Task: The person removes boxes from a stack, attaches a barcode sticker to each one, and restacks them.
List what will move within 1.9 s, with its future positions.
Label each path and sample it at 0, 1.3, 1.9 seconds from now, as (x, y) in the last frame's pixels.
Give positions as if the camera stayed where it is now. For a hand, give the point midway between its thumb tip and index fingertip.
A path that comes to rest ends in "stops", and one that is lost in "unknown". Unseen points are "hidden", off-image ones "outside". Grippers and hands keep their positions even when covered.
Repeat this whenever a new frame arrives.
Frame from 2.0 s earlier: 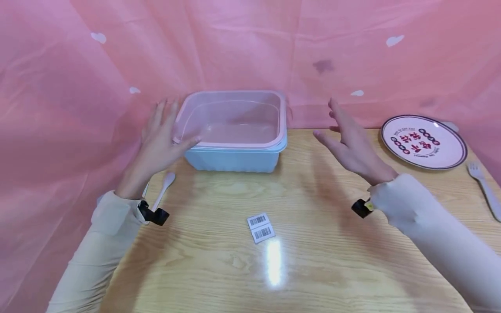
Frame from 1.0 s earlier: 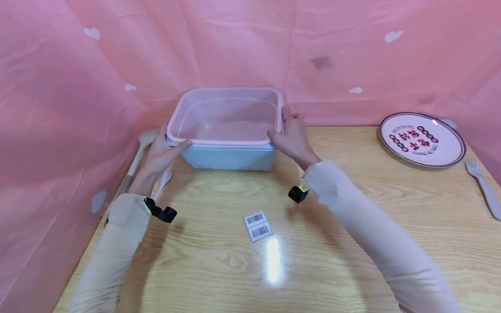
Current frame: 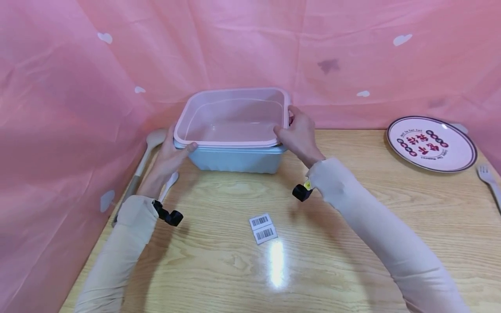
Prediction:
pink plastic box: (233, 118) (234, 118) (229, 108)
right hand: (288, 118) (290, 116) (290, 105)

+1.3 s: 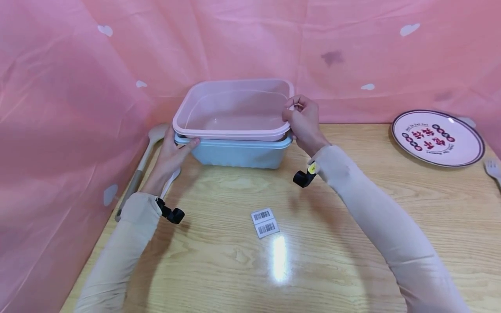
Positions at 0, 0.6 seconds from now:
pink plastic box: (235, 112) (230, 102)
right hand: (293, 111) (292, 99)

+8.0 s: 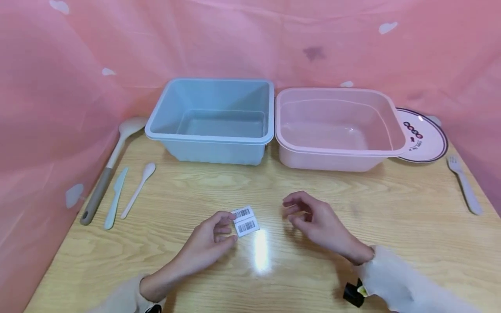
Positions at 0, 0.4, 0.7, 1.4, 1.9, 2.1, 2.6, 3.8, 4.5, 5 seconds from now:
single barcode sticker: (243, 213) (242, 214) (247, 215) (254, 209) (258, 201) (259, 200) (259, 199) (260, 212) stops
backing sheet with barcode label: (246, 223) (246, 223) (248, 225) (255, 221) (258, 213) (260, 212) (260, 211) (262, 223) stops
left hand: (245, 228) (246, 223) (246, 221) (247, 212) (258, 210) (260, 211) (259, 210) (269, 217) stops
right hand: (295, 212) (269, 219) (264, 220) (268, 217) (274, 208) (276, 207) (289, 198) (270, 214) stops

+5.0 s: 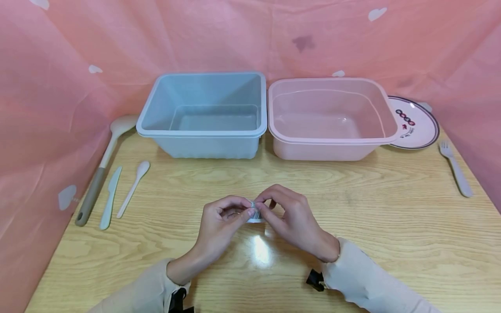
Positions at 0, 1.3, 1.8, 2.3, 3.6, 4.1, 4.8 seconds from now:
single barcode sticker: (254, 206) (260, 195) (263, 194) (265, 192) (273, 189) stops
left hand: (261, 209) (256, 210) (256, 211) (255, 211) (253, 212) (251, 212) (252, 219)
right hand: (264, 205) (275, 191) (279, 189) (283, 187) (292, 183) stops

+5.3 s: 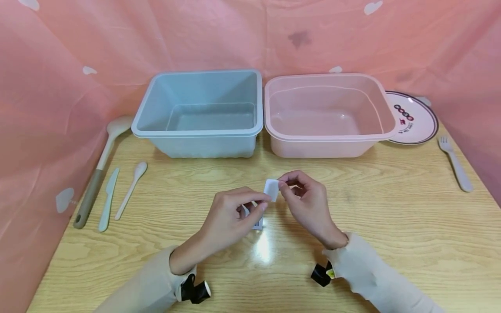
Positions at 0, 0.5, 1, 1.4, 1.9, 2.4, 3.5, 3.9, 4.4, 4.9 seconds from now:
single barcode sticker: (271, 190) (268, 193) (261, 187) (263, 185) (266, 184) (269, 189) (248, 186) (233, 181) (210, 168) (201, 159)
left hand: (276, 204) (274, 192) (272, 190) (267, 189) (264, 188) (267, 194) (245, 185) (230, 182) (209, 169) (200, 160)
right hand: (288, 183) (283, 187) (275, 193) (272, 195) (302, 171) (293, 186) (268, 190) (253, 182) (228, 170) (219, 159)

